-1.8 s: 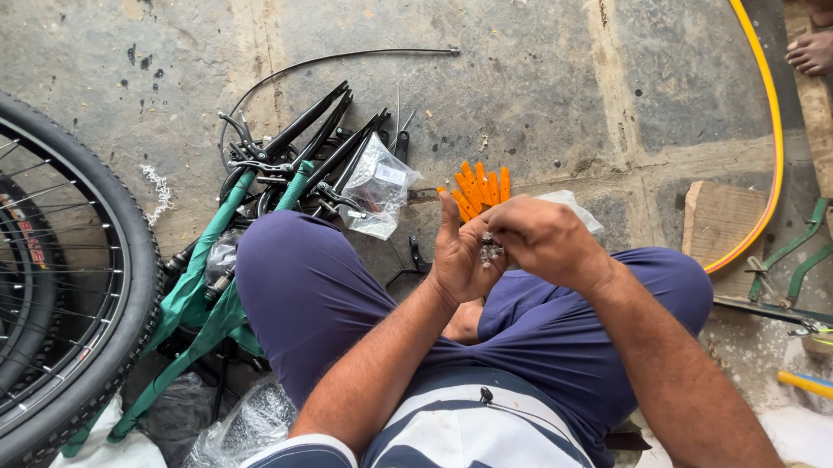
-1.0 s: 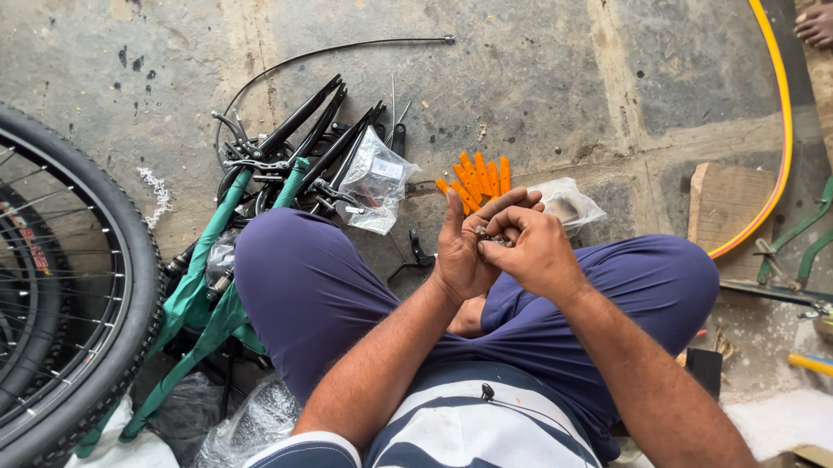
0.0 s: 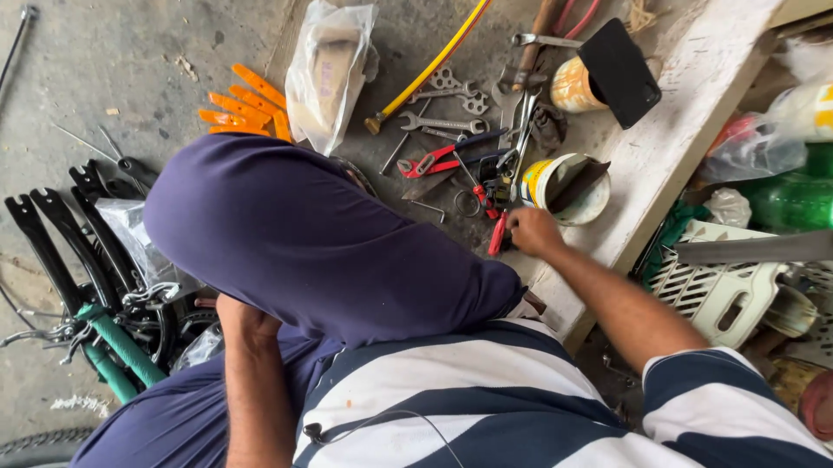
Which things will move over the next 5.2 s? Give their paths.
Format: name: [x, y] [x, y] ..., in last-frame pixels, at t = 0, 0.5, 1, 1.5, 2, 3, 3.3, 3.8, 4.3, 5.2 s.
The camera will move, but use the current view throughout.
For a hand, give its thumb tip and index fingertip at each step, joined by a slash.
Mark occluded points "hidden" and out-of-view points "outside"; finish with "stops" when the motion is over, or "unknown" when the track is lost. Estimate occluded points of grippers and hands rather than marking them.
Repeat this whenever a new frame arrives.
black bicycle wheel with knobby tire: [39, 451] [39, 451] [39, 451] [39, 451] [39, 451] [39, 451] [39, 451] [39, 451] [39, 451] outside
small clear plastic bag with label: [141, 247] [141, 247] [141, 247] [141, 247] [122, 207] outside outside outside hidden hidden
left hand: [256, 252]/[266, 245] [192, 224]/[223, 217] [83, 314]/[127, 226] [87, 184]/[47, 165] [97, 197]/[79, 190] outside outside outside outside outside
right hand: [508, 227]/[505, 224] [497, 213]/[497, 209] [203, 139]/[177, 173] [139, 161]/[166, 172] [212, 260]/[233, 239] [195, 242]/[201, 235] [190, 124]/[184, 125] [178, 174]/[157, 159] [173, 168]/[131, 147] [194, 205]/[166, 187]

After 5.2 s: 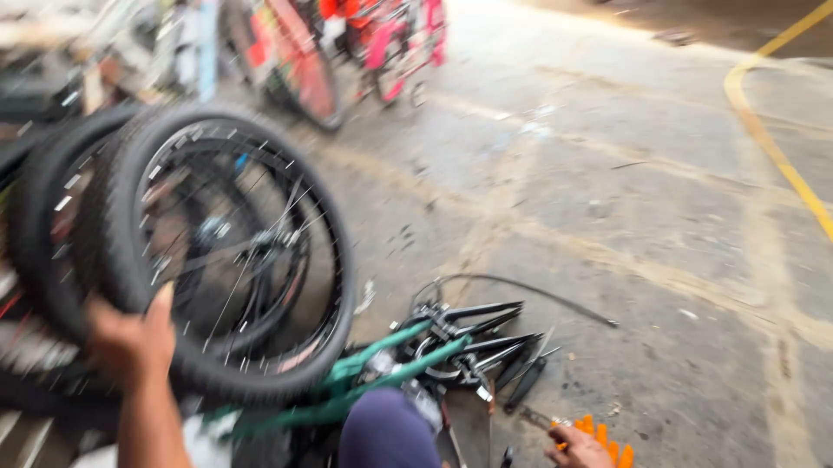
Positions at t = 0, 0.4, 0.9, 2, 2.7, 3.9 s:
black bicycle wheel with knobby tire: [228, 250] [336, 236] [478, 290] [512, 344] [580, 336] [578, 334]
left hand: [170, 294]/[105, 295] [307, 264]/[269, 234] [511, 336]/[510, 316] [545, 455]/[565, 431] [556, 431]/[572, 420] [553, 431]/[562, 422]
right hand: [535, 444]/[542, 421] [527, 439]/[531, 417] [609, 394]/[577, 384] [649, 407]/[640, 407] [705, 467]/[687, 461] outside

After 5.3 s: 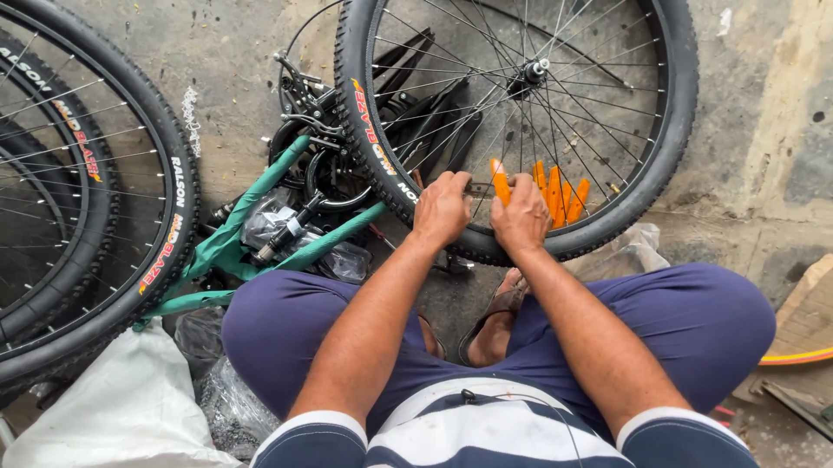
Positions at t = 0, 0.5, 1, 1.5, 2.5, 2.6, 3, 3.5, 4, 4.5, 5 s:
black bicycle wheel with knobby tire: [521, 85] [525, 84] [525, 84] [525, 84] [521, 63] [519, 60] [525, 77] stops
orange spoke reflector: [500, 182] [487, 185] [491, 185] [490, 202] [491, 188] [489, 186] [502, 201] [494, 201] [497, 203] [493, 195] [488, 187]
left hand: [472, 197]/[469, 178] [474, 195]/[470, 169] [480, 204]/[481, 162] [482, 218]/[488, 187] [497, 145]/[474, 183] [495, 143]/[475, 180] [506, 152]/[489, 188] [506, 151]/[493, 189] [506, 157]/[495, 193] [519, 182]/[495, 194] [500, 173]/[488, 173]
right hand: [492, 188]/[511, 168] [488, 191]/[499, 164] [494, 188]/[502, 162] [485, 298]/[475, 287] [487, 166]/[490, 147] [490, 163]/[492, 147] [452, 321]/[446, 317] [487, 195]/[483, 190] [494, 196]/[492, 195] [495, 187]/[507, 176] [484, 181]/[493, 178]

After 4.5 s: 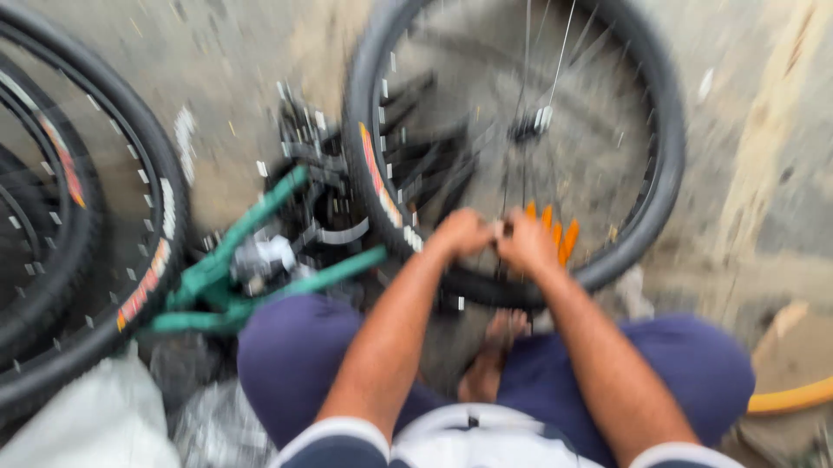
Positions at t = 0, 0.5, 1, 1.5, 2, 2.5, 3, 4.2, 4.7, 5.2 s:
black bicycle wheel with knobby tire: [521, 130] [517, 128] [518, 134] [561, 96] outside [774, 209] [487, 65] [446, 97] [448, 107] [422, 139]
orange spoke reflector: [488, 239] [484, 230] [479, 222] [543, 193] outside outside outside outside [355, 2] [372, 23]
orange spoke reflector: hidden hidden hidden hidden hidden hidden hidden [506, 308] [518, 214] [440, 260]
left hand: [514, 228]/[489, 236] [495, 214]/[482, 213] [441, 192]/[417, 172] [487, 144]/[442, 103] [569, 284]/[566, 181] [609, 287]/[586, 225] [341, 117]/[306, 106] [332, 154]/[297, 155] [327, 151]/[290, 158] [293, 144]/[235, 118]
right hand: [490, 230]/[501, 220] [479, 222]/[487, 220] [542, 169]/[573, 157] [573, 150]/[574, 164] [585, 212]/[559, 190] [668, 182]/[614, 160] [527, 239]/[531, 231] [526, 318]/[505, 304] [504, 226]/[521, 212] [435, 277]/[443, 261]

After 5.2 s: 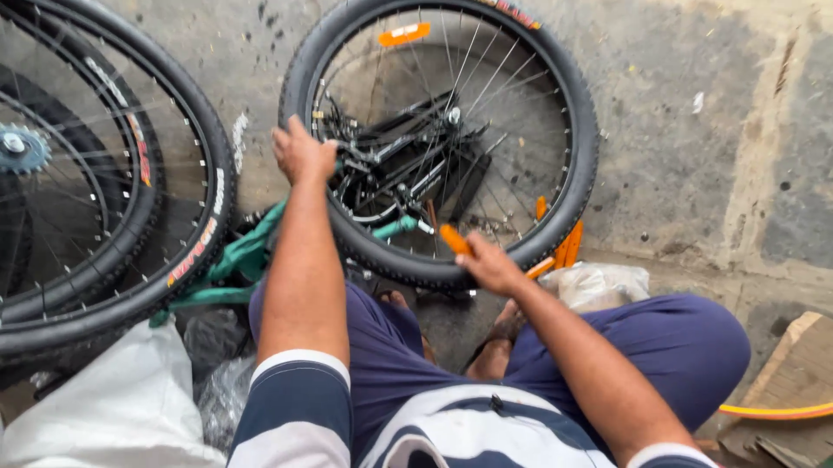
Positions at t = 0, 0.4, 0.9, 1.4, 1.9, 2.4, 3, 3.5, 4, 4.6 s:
orange spoke reflector: [456, 242] [488, 218] [480, 225] [476, 223] [463, 224] [473, 206] [482, 222] [456, 220] [455, 223] [459, 231]
left hand: [333, 134]/[288, 110] [448, 189]/[438, 185] [478, 228]/[484, 219] [427, 208]/[424, 207] [426, 214]/[420, 212] [467, 215]/[460, 212] [451, 202]/[446, 202] [427, 199]/[423, 197] [439, 216]/[436, 203] [438, 225]/[448, 207]
right hand: [450, 256]/[458, 244] [483, 218]/[476, 208] [490, 231]/[486, 203] [476, 239]/[487, 223] [461, 237]/[471, 219] [461, 222]/[464, 222] [479, 238]/[487, 221] [456, 229]/[459, 213] [458, 225]/[459, 194] [457, 230]/[454, 195]

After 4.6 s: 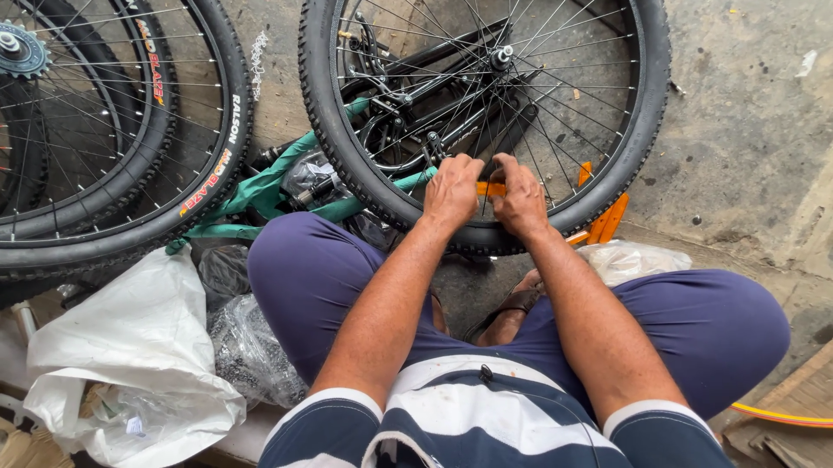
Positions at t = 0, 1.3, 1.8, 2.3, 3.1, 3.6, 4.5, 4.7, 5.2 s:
black bicycle wheel with knobby tire: [492, 65] [495, 53] [493, 57] [494, 66] [493, 66] [492, 62] [736, 60] outside outside
orange spoke reflector: hidden outside outside hidden hidden outside outside outside [758, 252]
orange spoke reflector: [489, 189] [505, 187] [509, 187] [498, 193] hidden hidden hidden outside outside
left hand: [467, 179]/[481, 160] [497, 190]/[491, 178] [493, 193]/[494, 181] [496, 207]/[494, 190] [492, 206]/[495, 191] [499, 193]/[492, 184] [721, 269]/[699, 127] [677, 275]/[681, 195] [546, 240]/[540, 203]
right hand: [488, 188]/[490, 147] [518, 187]/[521, 173] [491, 270]/[483, 259] [496, 192]/[492, 185] [489, 193]/[498, 183] [497, 185]/[512, 166] [720, 161]/outside outside outside

